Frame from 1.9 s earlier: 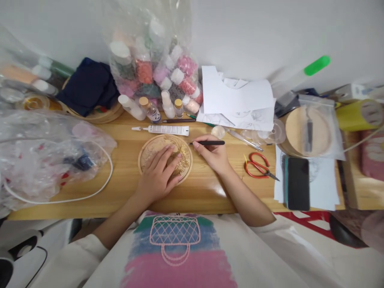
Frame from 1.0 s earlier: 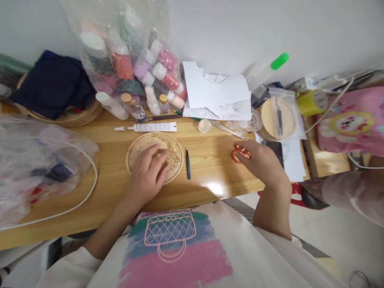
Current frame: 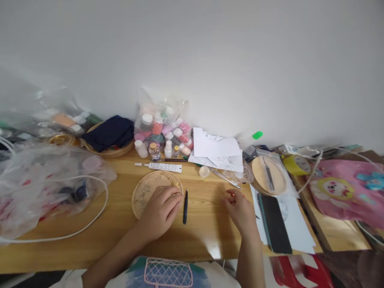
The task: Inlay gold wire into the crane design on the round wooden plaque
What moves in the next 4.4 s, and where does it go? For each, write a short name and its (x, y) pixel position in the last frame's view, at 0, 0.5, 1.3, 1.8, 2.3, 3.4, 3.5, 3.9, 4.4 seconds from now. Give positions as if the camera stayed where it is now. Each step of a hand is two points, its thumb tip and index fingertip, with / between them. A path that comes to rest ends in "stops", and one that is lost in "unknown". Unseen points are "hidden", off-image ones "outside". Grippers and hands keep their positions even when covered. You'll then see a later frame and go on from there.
long thin gold wire: hidden (212, 187) (219, 197) (213, 209) (223, 209) (199, 223) stops
left hand: (179, 201)/(185, 200) (182, 212)/(189, 213) (188, 215)/(193, 216) (202, 223)/(202, 225) (192, 222)/(194, 227) (178, 198)/(177, 197) stops
right hand: (225, 198)/(224, 195) (220, 194)/(219, 196) (220, 220)/(227, 239) (212, 210)/(207, 220) (196, 214)/(189, 216) (184, 199)/(182, 201) stops

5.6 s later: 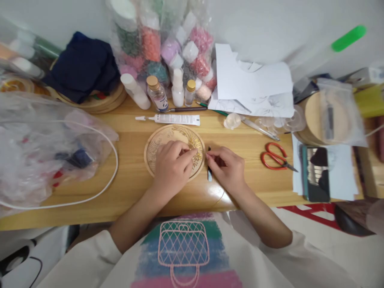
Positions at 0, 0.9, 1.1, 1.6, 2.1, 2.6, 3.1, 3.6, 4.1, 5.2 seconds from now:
long thin gold wire: (223, 189) (226, 183) (228, 183) (226, 179) (226, 179) (226, 181) (227, 184) (226, 187) (225, 186) (204, 153)
left hand: (190, 154)/(198, 153) (190, 157)/(196, 157) (191, 157)/(197, 158) (191, 157)/(197, 157) (199, 153)/(199, 154) (200, 153)/(200, 157) (201, 154)/(200, 158) (201, 155)/(200, 158) (195, 154)/(196, 153) (195, 155)/(197, 154)

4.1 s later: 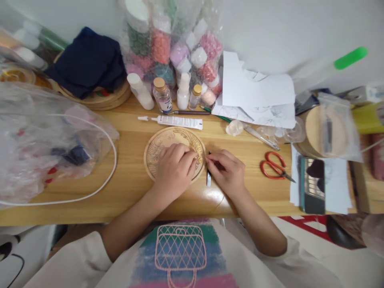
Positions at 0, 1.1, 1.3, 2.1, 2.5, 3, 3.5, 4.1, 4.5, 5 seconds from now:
long thin gold wire: (224, 193) (205, 160) (204, 160) (203, 160) (203, 159) (225, 185) (243, 181) (281, 173) (330, 163) (326, 154)
left hand: (195, 158)/(196, 158) (195, 159)/(197, 158) (195, 159)/(197, 159) (195, 159)/(197, 159) (195, 159)/(196, 159) (205, 159)/(205, 162) (184, 139)/(189, 141) (228, 104)/(224, 115) (288, 75)/(281, 97) (292, 77)/(283, 98)
right hand: (207, 160)/(205, 161) (207, 161)/(204, 161) (207, 161)/(204, 161) (207, 160)/(205, 161) (206, 160)/(204, 162) (212, 162)/(207, 164) (269, 160)/(262, 156) outside unknown

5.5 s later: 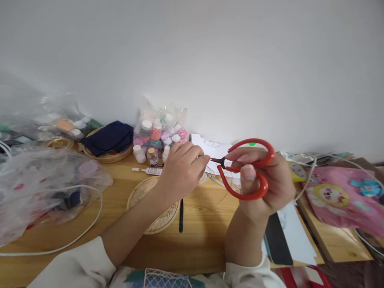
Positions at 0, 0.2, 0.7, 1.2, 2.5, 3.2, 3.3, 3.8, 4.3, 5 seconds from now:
long thin gold wire: (226, 186) (224, 186) (219, 184) hidden (201, 190) stops
red-handled scissors: (243, 168) (238, 165) (225, 157) (215, 154) (235, 195) (232, 204) stops
white glue tube: (155, 171) (155, 171) (155, 171) (155, 171) (155, 171) (155, 171) (155, 171) (152, 172) (147, 183) (164, 191)
small white glue cap: (136, 170) (136, 170) (136, 170) (136, 170) (136, 170) (136, 170) (136, 170) (137, 171) (144, 182) (157, 190)
left hand: (203, 159)/(206, 164) (204, 159)/(206, 162) (205, 158)/(201, 166) (202, 157)/(199, 163) (164, 195)/(167, 197) (136, 179)/(140, 184) (133, 177)/(137, 181) (138, 175)/(140, 178) (145, 188)/(150, 188) (157, 195)/(164, 197)
right hand: (242, 166)/(240, 164) (236, 163)/(235, 164) (221, 156)/(219, 159) (212, 152)/(210, 155) (232, 196)/(235, 200) (192, 185)/(193, 187) (186, 183)/(186, 186) (181, 174)/(177, 172) (187, 177)/(190, 180) (190, 175)/(175, 181)

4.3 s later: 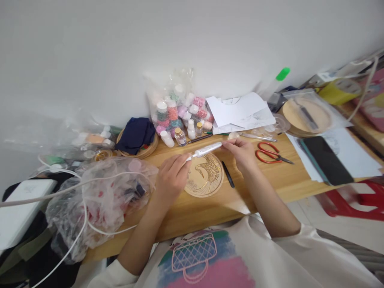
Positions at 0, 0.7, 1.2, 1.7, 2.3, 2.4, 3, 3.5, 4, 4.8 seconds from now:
white glue tube: (208, 149) (226, 148) (245, 149) (250, 158) (242, 160) (242, 160) (242, 161) (243, 161) (243, 162) (249, 162)
small white glue cap: (188, 158) (208, 158) (204, 160) (209, 141) stops
left hand: (189, 164)/(193, 163) (205, 165)/(213, 163) (204, 166)/(209, 166) (212, 144)/(214, 143) stops
right hand: (220, 142)/(223, 145) (227, 137)/(213, 149) (243, 144)/(233, 150) (241, 152)/(238, 159) (231, 157)/(232, 163) (231, 157)/(231, 163) (231, 157)/(231, 164) (231, 158)/(231, 163) (231, 157)/(232, 164) (239, 155)/(237, 161)

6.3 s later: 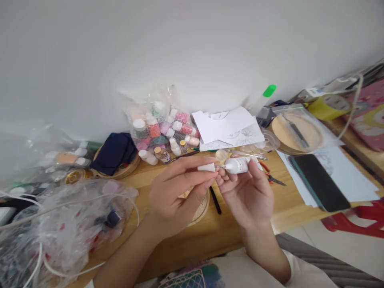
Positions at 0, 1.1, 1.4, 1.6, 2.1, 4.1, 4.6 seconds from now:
black tweezers: (215, 199) (215, 199) (215, 199) (215, 199) (215, 199) hidden (231, 245)
white glue tube: (239, 166) (250, 172) (207, 185) (188, 186) (174, 166) (163, 178) (163, 178)
small white glue cap: (207, 167) (188, 176) hidden hidden hidden (137, 190) (137, 190)
short snippet of gold wire: hidden hidden hidden hidden hidden (189, 195) (193, 202)
left hand: (206, 180)/(226, 177) (202, 183)/(211, 183) (189, 197)/(196, 200) (174, 203)/(182, 204) (166, 175)/(167, 179) (182, 206)/(193, 202) (186, 208)/(192, 201)
right hand: (251, 159)/(236, 161) (235, 167)/(227, 163) (207, 179)/(190, 178) (191, 186)/(184, 185) (213, 179)/(212, 176) unknown

